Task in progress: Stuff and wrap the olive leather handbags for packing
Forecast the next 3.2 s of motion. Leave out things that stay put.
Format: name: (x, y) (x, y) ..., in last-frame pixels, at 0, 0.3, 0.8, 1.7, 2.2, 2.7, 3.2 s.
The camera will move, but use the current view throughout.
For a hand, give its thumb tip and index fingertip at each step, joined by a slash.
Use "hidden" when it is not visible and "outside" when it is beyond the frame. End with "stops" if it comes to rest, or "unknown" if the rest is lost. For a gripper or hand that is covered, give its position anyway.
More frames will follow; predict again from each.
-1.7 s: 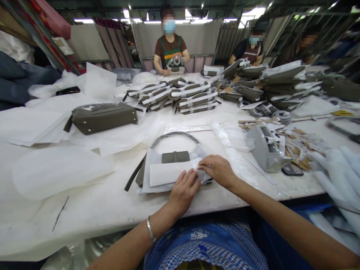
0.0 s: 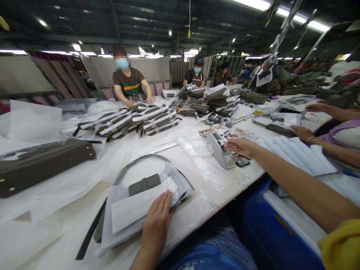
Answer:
left hand: (165, 209)/(172, 193) (166, 208)/(172, 193) (166, 208)/(172, 192) (167, 215)/(169, 187) (174, 210)/(167, 185) (174, 206)/(169, 195) (173, 203)/(169, 192)
right hand: (225, 139)/(228, 142) (242, 153)/(242, 158) (238, 163)/(238, 165) (192, 203)/(194, 201) (177, 202)/(176, 199) (172, 196)/(174, 195) (169, 188)/(169, 189)

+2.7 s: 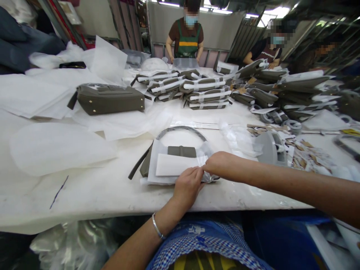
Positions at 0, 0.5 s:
right hand: (208, 174)/(210, 174) (205, 165)/(203, 166)

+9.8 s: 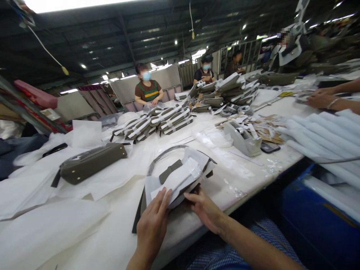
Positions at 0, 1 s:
olive leather handbag in white wrapping: (173, 182) (179, 174)
left hand: (161, 208)/(169, 192) (169, 195)/(172, 182)
right hand: (188, 194)/(186, 181) (232, 160)/(226, 155)

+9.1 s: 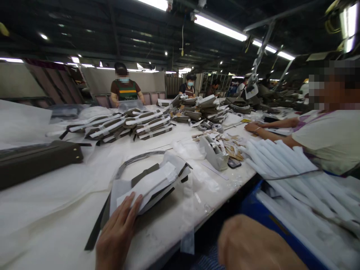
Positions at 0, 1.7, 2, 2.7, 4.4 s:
olive leather handbag in white wrapping: (147, 189) hidden hidden (157, 172) (165, 202)
strip of clear tape: hidden hidden (190, 239) (168, 254) hidden

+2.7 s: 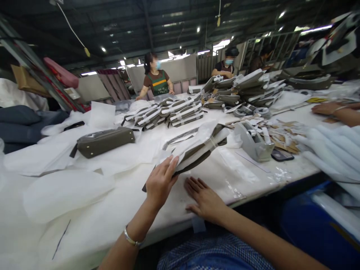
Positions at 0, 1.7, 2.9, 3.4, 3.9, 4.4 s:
olive leather handbag in white wrapping: (188, 152) (195, 179) (199, 175) (200, 174) stops
left hand: (175, 172)/(177, 157) (188, 200)/(198, 187) (197, 193)/(203, 183) (196, 194)/(202, 183) (196, 198)/(200, 186) (195, 198)/(196, 185)
right hand: (184, 207)/(184, 184) (172, 153)/(176, 155) (172, 150)/(174, 154) (178, 165)/(176, 165) (198, 185)/(190, 186) (203, 197)/(195, 199)

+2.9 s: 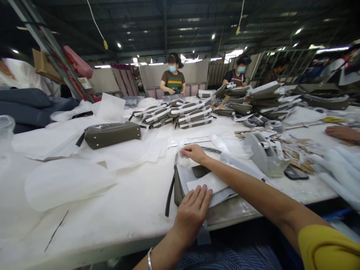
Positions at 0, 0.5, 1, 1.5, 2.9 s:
olive leather handbag in white wrapping: (207, 182) (210, 181) (213, 180) (212, 180) (216, 182)
left hand: (204, 202)/(211, 191) (204, 203)/(210, 191) (204, 206)/(208, 194) (202, 206)/(204, 193) (199, 203)/(205, 191)
right hand: (180, 151)/(181, 156) (187, 168)/(184, 169) (207, 193)/(198, 193) (212, 207)/(203, 208) (212, 197)/(202, 190)

